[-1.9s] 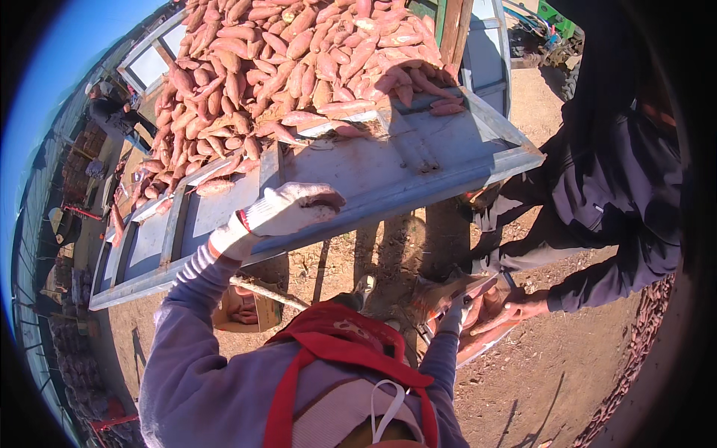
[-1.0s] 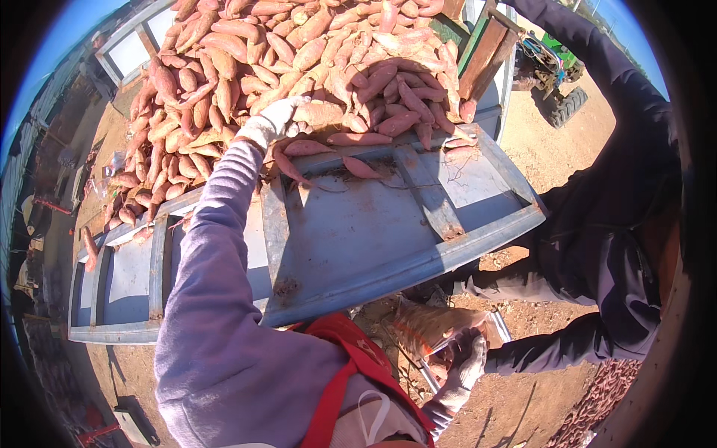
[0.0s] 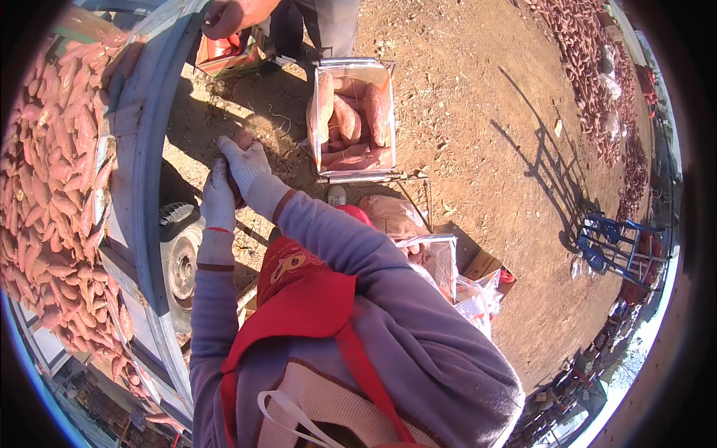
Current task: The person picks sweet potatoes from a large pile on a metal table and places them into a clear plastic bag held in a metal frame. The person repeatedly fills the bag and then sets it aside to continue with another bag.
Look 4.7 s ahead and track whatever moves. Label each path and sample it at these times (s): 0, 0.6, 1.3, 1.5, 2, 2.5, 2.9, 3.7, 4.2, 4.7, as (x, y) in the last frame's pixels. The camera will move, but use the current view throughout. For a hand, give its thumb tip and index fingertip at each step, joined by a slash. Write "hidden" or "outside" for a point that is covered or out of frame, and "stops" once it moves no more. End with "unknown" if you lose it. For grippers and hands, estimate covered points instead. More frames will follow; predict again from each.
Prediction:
large thick sweet potato: (237, 164) (340, 111) hidden hidden hidden hidden hidden hidden hidden hidden
long tapered sweet potato: hidden hidden hidden hidden (81, 194) (78, 183) (110, 183) (114, 190) (362, 159) (362, 119)
plump pink sweet potato: hidden hidden hidden hidden (97, 149) (97, 149) (99, 148) (110, 197) (343, 149) (335, 123)
left hand: (218, 160)/(224, 167) (209, 193)/(208, 190) (241, 256)/(239, 250) (239, 269)/(236, 261) (87, 241)/(85, 236) (89, 188)/(77, 173) (92, 147)/(90, 153) (93, 201)/(87, 189) (56, 217)/(58, 207) (194, 145)/(214, 135)
right hand: (225, 140)/(236, 151) (343, 108)/(334, 117) (336, 83)/(360, 66) (339, 91)/(355, 78) (349, 85)/(352, 87) (150, 156)/(159, 142) (98, 156)/(109, 160) (101, 141)/(95, 163) (372, 121)/(347, 137) (370, 142)/(357, 138)

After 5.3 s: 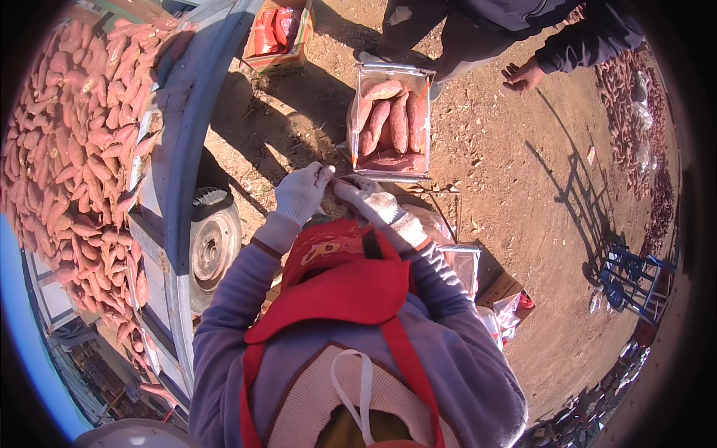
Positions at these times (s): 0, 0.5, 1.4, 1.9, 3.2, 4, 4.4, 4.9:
knobbly sweet potato: (334, 190) (261, 177) hidden hidden hidden hidden hidden hidden
metal bag-holder frame: (392, 123) (392, 123) (392, 123) (392, 123) (391, 140) (392, 177) (380, 174) (378, 164)
left hand: (329, 170)/(320, 173) (253, 203)/(236, 175) (146, 132)/(141, 123) (100, 152)/(96, 155) (375, 122)/(374, 106) (361, 193)/(360, 195) (337, 212)/(336, 217) (312, 217)/(314, 220)
right hand: (340, 189)/(338, 190) (256, 172)/(251, 156) (277, 195)/(281, 188) (258, 185)/(261, 180) (398, 204)/(412, 192) (433, 229)/(459, 220) (433, 213)/(426, 218) (434, 211)/(429, 213)

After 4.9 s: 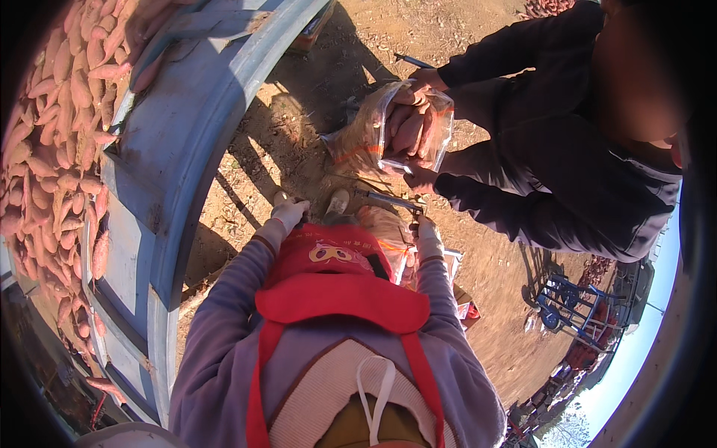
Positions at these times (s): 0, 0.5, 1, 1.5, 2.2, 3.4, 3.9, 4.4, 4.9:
metal bag-holder frame: (381, 162) (373, 166) (379, 147) (404, 160) (423, 182) (440, 233) stops
stack of orange-striped plastic bags: (457, 340) (457, 340) (457, 340) (457, 340) (457, 340) (457, 340) (417, 386) (422, 409) (430, 404)
left hand: (309, 200)/(309, 204) (298, 203)/(297, 208) (292, 210)/(293, 213) (302, 197)/(301, 200) (373, 192)/(374, 182) (394, 285)/(388, 277) (379, 361)/(380, 359) (380, 377)/(382, 373) (391, 374)/(390, 365)
right hand: (419, 216)/(413, 216) (419, 214)/(414, 216) (418, 212)/(411, 215) (401, 231)/(395, 236) (373, 213)/(370, 214) (362, 340)/(350, 321) (358, 343)/(356, 337) (373, 383)/(379, 372) (383, 381)/(384, 372)

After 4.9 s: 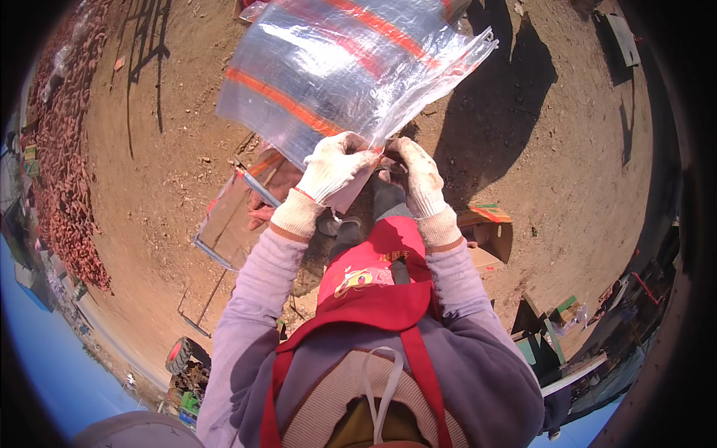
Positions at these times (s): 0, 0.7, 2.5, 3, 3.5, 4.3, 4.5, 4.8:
clear plastic bag with orange stripes: (353, 78) (287, 82) (156, 255) (202, 340) (278, 283) (247, 327) (269, 274) (288, 246)
stack of orange-striped plastic bags: (342, 78) (362, 55) (361, 23) (301, 37) stops
left hand: (374, 156)/(365, 155) (142, 84)/(145, 97) (186, 408)/(186, 399) (281, 423)/(279, 417) (321, 352)/(321, 351) (236, 360)/(234, 361) (292, 308)/(289, 315) (310, 287)/(314, 292)
right hand: (405, 141)/(388, 144) (412, 146)/(410, 146) outside (198, 247)/(215, 240) (199, 286)/(199, 284) (235, 367)/(225, 365) (216, 330)/(209, 325) (224, 279)/(219, 275)

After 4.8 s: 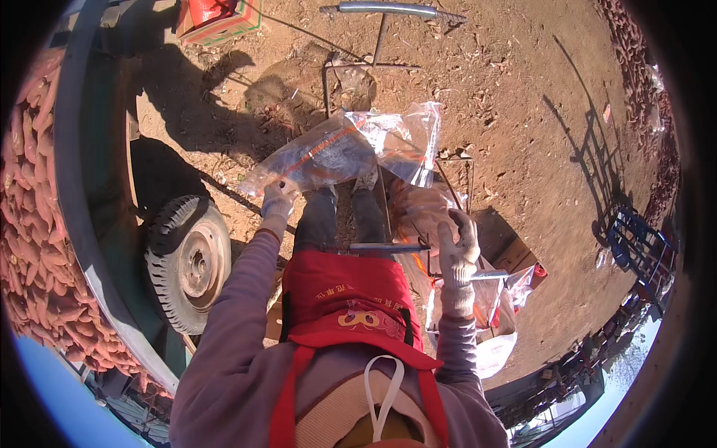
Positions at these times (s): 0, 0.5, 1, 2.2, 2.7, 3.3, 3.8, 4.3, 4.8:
clear plastic bag with orange stripes: (345, 149) (368, 118) (364, 116) (361, 101) (330, 157) (255, 145) (240, 154) (345, 162) (365, 158)
left hand: (296, 192)/(280, 183) (344, 110)/(337, 86) (341, 83)/(341, 70) (321, 148)/(333, 128) (319, 200)/(310, 176) (334, 152)/(334, 118) (321, 146)/(326, 129) (314, 220)/(299, 203) (295, 94)/(290, 71)
right hand: (445, 224)/(451, 212) (432, 239)/(432, 230) (434, 251)/(433, 240) (410, 156)/(429, 108) (393, 130)/(401, 128) (312, 197)/(340, 156) (291, 224)/(311, 183) (458, 48)/(459, 56) (419, 126)/(427, 116)

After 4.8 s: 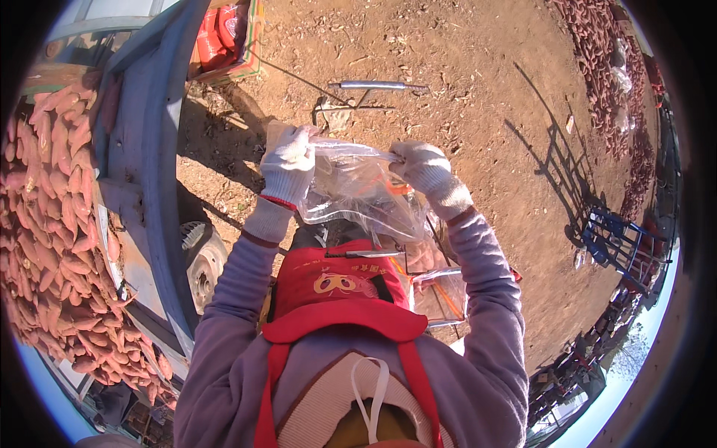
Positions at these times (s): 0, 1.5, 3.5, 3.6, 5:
clear plastic bag with orange stripes: (356, 188) (367, 131) (362, 141) (362, 141) (366, 168)
left hand: (310, 146)/(305, 129) (316, 115)/(313, 104) (302, 174)/(294, 175) (301, 180)/(294, 180) (325, 232)/(321, 234)
right hand: (391, 165)/(396, 157) (420, 105)/(424, 86) (435, 157)/(434, 156) (439, 169)/(436, 169) (402, 222)/(403, 216)

